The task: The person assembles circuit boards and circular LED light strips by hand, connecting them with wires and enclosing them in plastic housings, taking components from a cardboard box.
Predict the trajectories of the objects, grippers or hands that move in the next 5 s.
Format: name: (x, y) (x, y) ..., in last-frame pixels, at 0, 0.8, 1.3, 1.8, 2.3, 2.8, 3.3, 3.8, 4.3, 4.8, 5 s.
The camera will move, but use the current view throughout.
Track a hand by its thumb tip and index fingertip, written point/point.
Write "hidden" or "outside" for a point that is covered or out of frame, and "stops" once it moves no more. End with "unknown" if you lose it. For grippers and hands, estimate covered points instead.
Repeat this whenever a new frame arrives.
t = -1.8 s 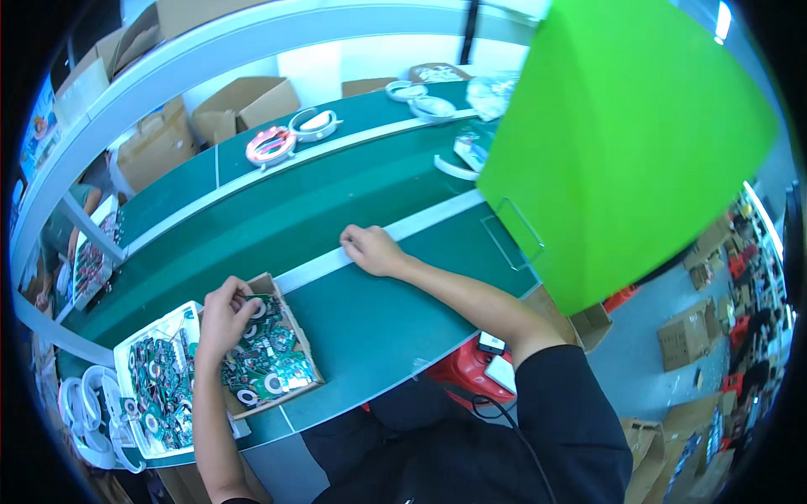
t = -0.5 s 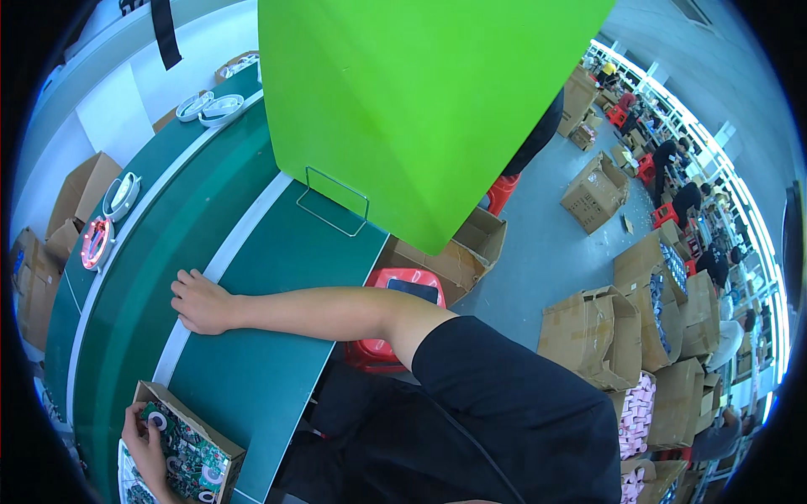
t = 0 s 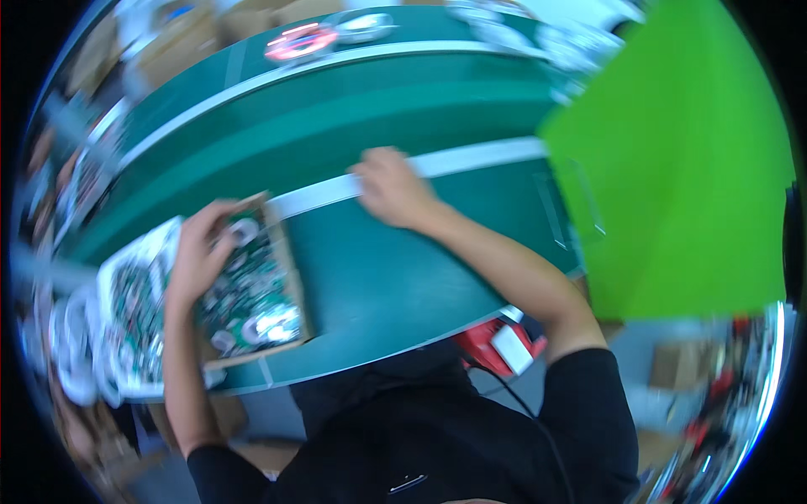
green circuit board with white ring: (243, 231) (248, 232) (248, 234) (247, 236) (250, 241) (257, 251) (256, 252) (247, 240) stops
left hand: (227, 235)/(236, 211) (245, 237)/(239, 222) (245, 241)/(241, 223) (246, 239)/(242, 223) (250, 242)/(243, 229) (258, 246)/(246, 238) (256, 244)/(247, 238) (248, 237)/(242, 232) stops
right hand: (363, 187)/(356, 173) (377, 190)/(369, 181) (378, 191)/(370, 183) (379, 189)/(372, 182) stops

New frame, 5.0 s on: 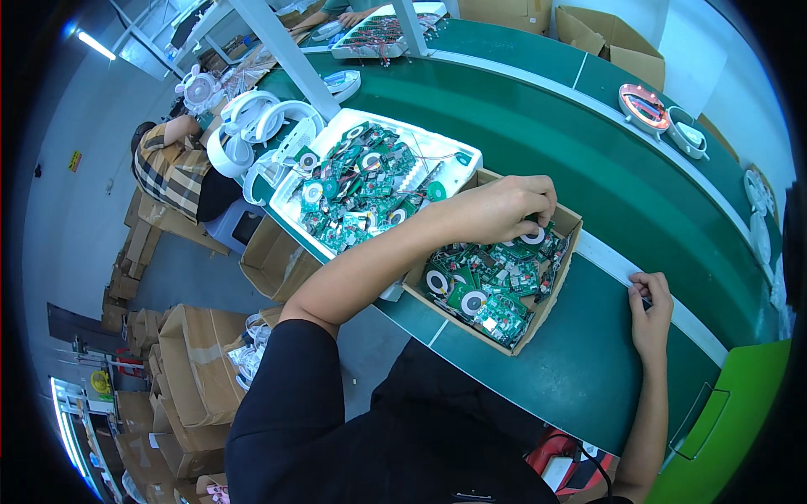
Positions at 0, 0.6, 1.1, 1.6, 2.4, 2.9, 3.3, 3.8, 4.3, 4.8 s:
green circuit board with white ring: (533, 234) (530, 238) (530, 236) (536, 229) (538, 228) (537, 248) (528, 244) (523, 253) (631, 299) (649, 261)
white ring housing with blue battery and wires: (342, 86) (342, 86) (342, 86) (342, 86) (342, 86) (342, 86) (342, 86) (342, 86) (342, 86) (583, 182)
left hand: (535, 233)/(536, 224) (532, 236)/(534, 226) (532, 235)/(536, 224) (537, 226)/(541, 218) (557, 225)/(542, 213) (537, 256)/(544, 228) (505, 254)/(526, 218) (524, 259)/(534, 235) (622, 285)/(631, 259) (547, 180)/(543, 173)
right hand: (636, 290)/(636, 281) (635, 289)/(635, 281) (636, 285)/(635, 280) (642, 284)/(641, 280) (641, 286)/(640, 282) (638, 287)/(638, 284) (631, 286)/(632, 279) (637, 284)/(640, 278) (615, 301)/(631, 288) (644, 271)/(650, 264)

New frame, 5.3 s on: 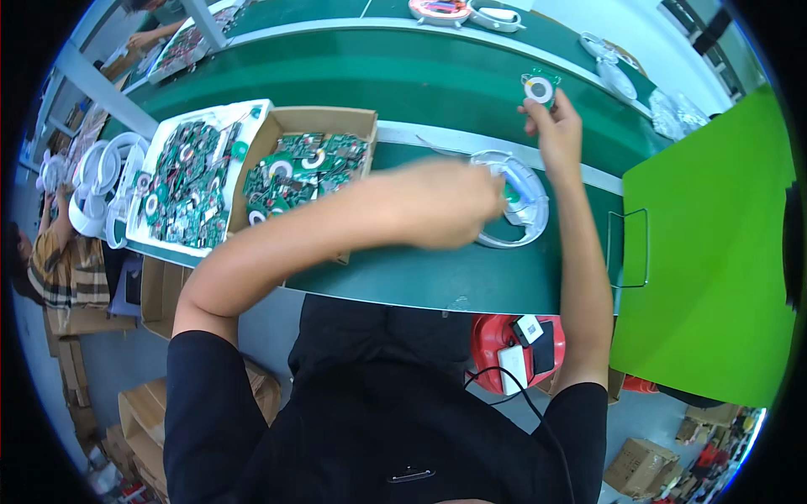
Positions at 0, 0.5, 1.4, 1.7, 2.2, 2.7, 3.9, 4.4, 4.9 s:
green circuit board with white ring: (540, 88) (400, 109) (390, 133) (394, 145) (392, 137) (406, 136) (415, 147) (412, 139) (400, 141)
white ring housing with blue battery and wires: (509, 199) (479, 202) stops
left hand: (468, 223)/(476, 212) (392, 110)/(382, 106) (366, 137)/(377, 131) (373, 147)/(393, 134) (376, 145)/(398, 115) (389, 147)/(400, 128) (412, 151)/(409, 136) (402, 150)/(399, 131) (395, 149)/(396, 126)
right hand: (525, 100)/(526, 96) (406, 135)/(408, 120) (412, 149)/(415, 144) (403, 155)/(406, 151) (407, 150)/(410, 146) (411, 152)/(422, 155) (426, 164)/(430, 158) (422, 145)/(423, 141) (415, 149)/(414, 136)

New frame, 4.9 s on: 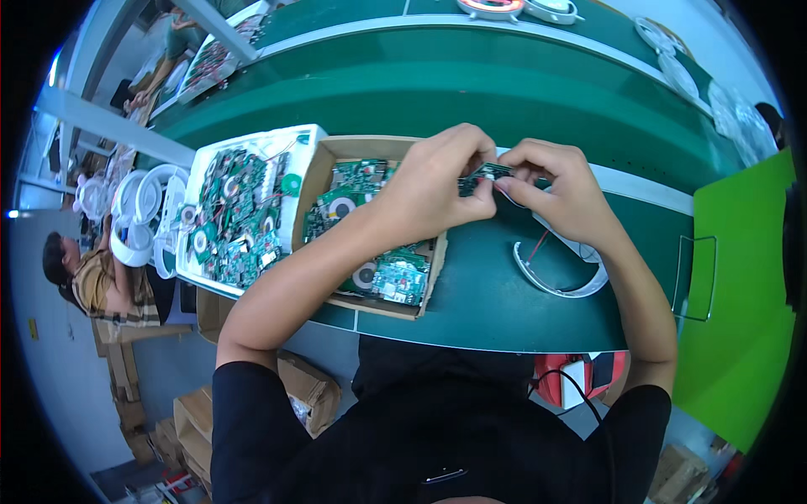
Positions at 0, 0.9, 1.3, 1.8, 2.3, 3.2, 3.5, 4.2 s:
green circuit board with white ring: (488, 175) (493, 185) (499, 189) (489, 176) (484, 168) (507, 218) (507, 225) (496, 198)
white ring housing with blue battery and wires: (562, 252) (562, 252) (562, 252) (570, 233) (566, 247) (558, 256) stops
left hand: (484, 185)/(484, 159) (486, 196)/(495, 168) (493, 203)/(505, 177) (491, 169)/(490, 141) (487, 187)/(491, 140) (501, 235)/(534, 190) (501, 241)/(537, 197) (487, 214)/(519, 153)
right hand: (505, 185)/(502, 168) (505, 200)/(513, 188) (511, 203)/(527, 199) (550, 272)/(541, 257) (546, 251)/(543, 242) (524, 233)/(533, 230) (523, 238)/(532, 231) (570, 214)/(578, 196)

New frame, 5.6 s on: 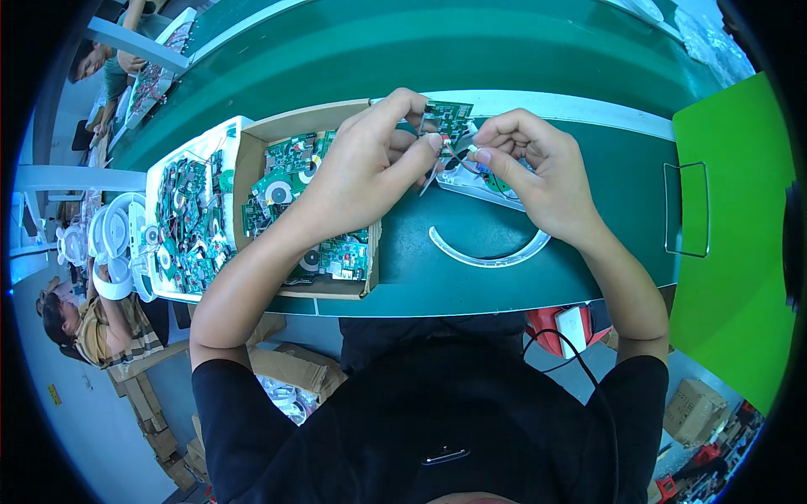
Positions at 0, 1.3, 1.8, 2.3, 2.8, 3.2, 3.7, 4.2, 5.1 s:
green circuit board with white ring: (446, 123) (438, 151) (439, 184) (444, 189) (410, 133) (418, 127) (438, 145) (449, 162) (461, 176)
left hand: (430, 145)/(432, 119) (450, 180)/(460, 123) (452, 213)/(445, 174) (448, 217)/(448, 179) (429, 167)/(442, 113) (430, 150)/(437, 90) (444, 165)/(459, 108) (443, 178)/(470, 106) (448, 184)/(486, 122)
right hand: (479, 155)/(478, 141) (462, 174)/(464, 164) (458, 195)/(469, 193) (464, 196)/(470, 195) (485, 154)/(479, 150) (477, 155)/(475, 147) (470, 168)/(472, 157) (469, 179)/(476, 170) (477, 181)/(484, 174)

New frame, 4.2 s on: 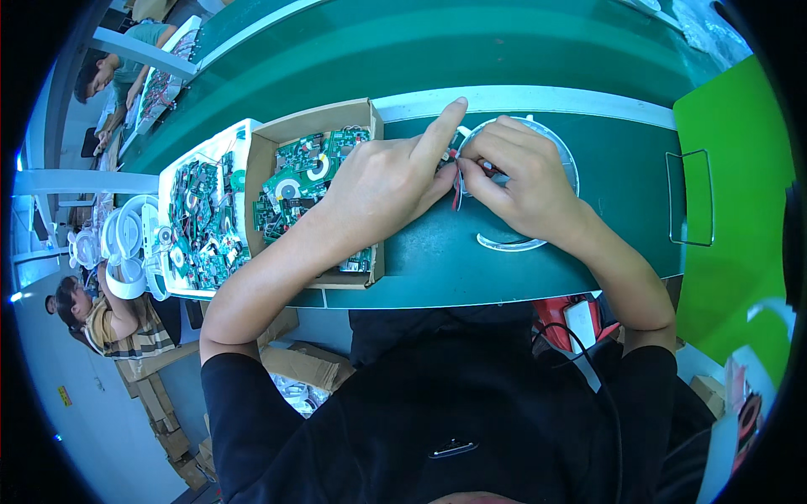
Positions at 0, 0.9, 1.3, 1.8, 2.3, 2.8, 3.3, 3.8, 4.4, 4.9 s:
green circuit board with white ring: (448, 155) (460, 168) (462, 162) (432, 155) (443, 144) (439, 151) (439, 160) (447, 159) (438, 173) (433, 172)
left hand: (443, 171)/(465, 100) (448, 177)/(480, 115) (450, 180)/(476, 118) (434, 170)/(445, 138) (439, 165)/(440, 158) (431, 162)/(428, 160) (432, 160)/(432, 161) (445, 174)/(448, 166) (437, 173)/(435, 165) (438, 171)/(435, 161)

